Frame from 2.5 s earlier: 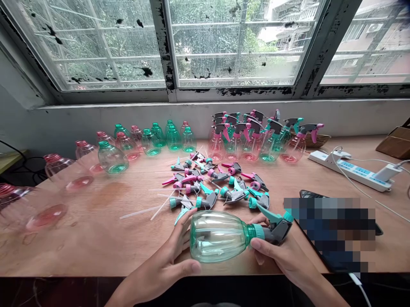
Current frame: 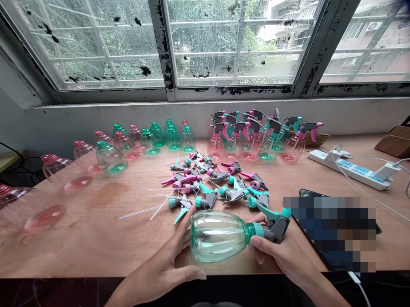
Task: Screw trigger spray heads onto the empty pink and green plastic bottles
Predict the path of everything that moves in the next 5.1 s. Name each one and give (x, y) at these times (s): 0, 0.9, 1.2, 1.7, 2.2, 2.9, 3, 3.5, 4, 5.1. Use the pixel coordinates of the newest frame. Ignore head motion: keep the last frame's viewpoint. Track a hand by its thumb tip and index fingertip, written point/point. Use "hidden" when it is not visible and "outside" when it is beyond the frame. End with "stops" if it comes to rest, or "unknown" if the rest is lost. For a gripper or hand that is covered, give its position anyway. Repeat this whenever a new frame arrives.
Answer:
green plastic bottle: (219, 236) (219, 235) (218, 238) (218, 237) (218, 238) (219, 236) (218, 236) (218, 241) (216, 241) (224, 244)
left hand: (201, 268)/(194, 208) (201, 265)/(195, 208) (199, 265)/(197, 211) (199, 264)/(196, 211) (198, 264)/(195, 211) (199, 261)/(191, 206) (199, 266)/(189, 206) (201, 270)/(200, 212) (203, 269)/(202, 216) (203, 268)/(194, 225)
right hand: (250, 235)/(249, 228) (251, 235)/(250, 225) (250, 238)/(247, 229) (249, 239)/(247, 227) (250, 240)/(246, 228) (250, 238)/(248, 230) (249, 238)/(247, 230) (249, 241)/(249, 232) (247, 239)/(249, 232) (254, 240)/(257, 246)

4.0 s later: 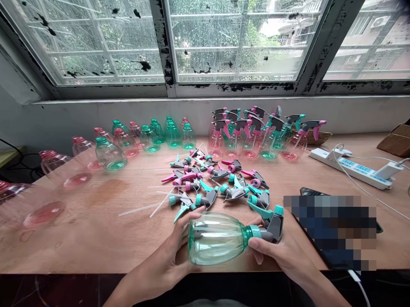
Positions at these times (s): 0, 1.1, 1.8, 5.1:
teal and grey trigger spray head: (271, 226) (278, 229) (291, 269) hidden
left hand: (203, 267)/(202, 214) (203, 266)/(195, 223) (204, 287)/(194, 208) unknown
right hand: (247, 237)/(250, 231) (255, 238)/(257, 245) (246, 261)/(249, 249) unknown

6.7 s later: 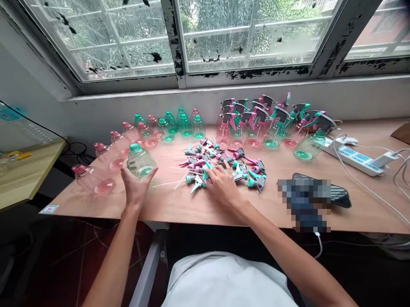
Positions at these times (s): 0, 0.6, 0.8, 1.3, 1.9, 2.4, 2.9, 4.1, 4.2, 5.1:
green plastic bottle: (141, 163) (195, 194) (198, 193) (218, 201) (224, 187) (221, 187) (222, 187) (217, 181) (216, 181) (218, 191)
teal and grey trigger spray head: (213, 175) (274, 205) (276, 206) (251, 204) (255, 199) (252, 202) (253, 201) (247, 191) (246, 192) (248, 199)
left hand: (155, 167)/(130, 155) (199, 209)/(188, 188) (200, 208)/(191, 187) (218, 221)/(211, 189) (220, 196)/(219, 183) (217, 196)/(216, 184) (218, 199)/(217, 186) (211, 193)/(210, 181) (210, 192)/(209, 180) (216, 205)/(203, 175)
right hand: (209, 177)/(203, 173) (261, 206)/(259, 199) (262, 209)/(262, 202) (241, 203)/(241, 203) (244, 199)/(246, 193) (242, 205)/(245, 197) (243, 200)/(243, 197) (238, 188)/(237, 185) (239, 190)/(238, 186) (237, 194)/(238, 190)

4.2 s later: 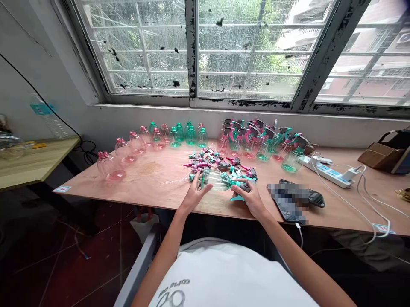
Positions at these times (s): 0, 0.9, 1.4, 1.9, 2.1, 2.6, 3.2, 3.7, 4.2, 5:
left hand: (211, 182)/(210, 175) (215, 193)/(205, 170) (215, 193)/(204, 171) (214, 192)/(203, 171) (214, 193)/(201, 173) (213, 195)/(201, 175) (213, 195)/(203, 176) (212, 197)/(203, 178) (211, 194)/(204, 177) (213, 194)/(203, 175)

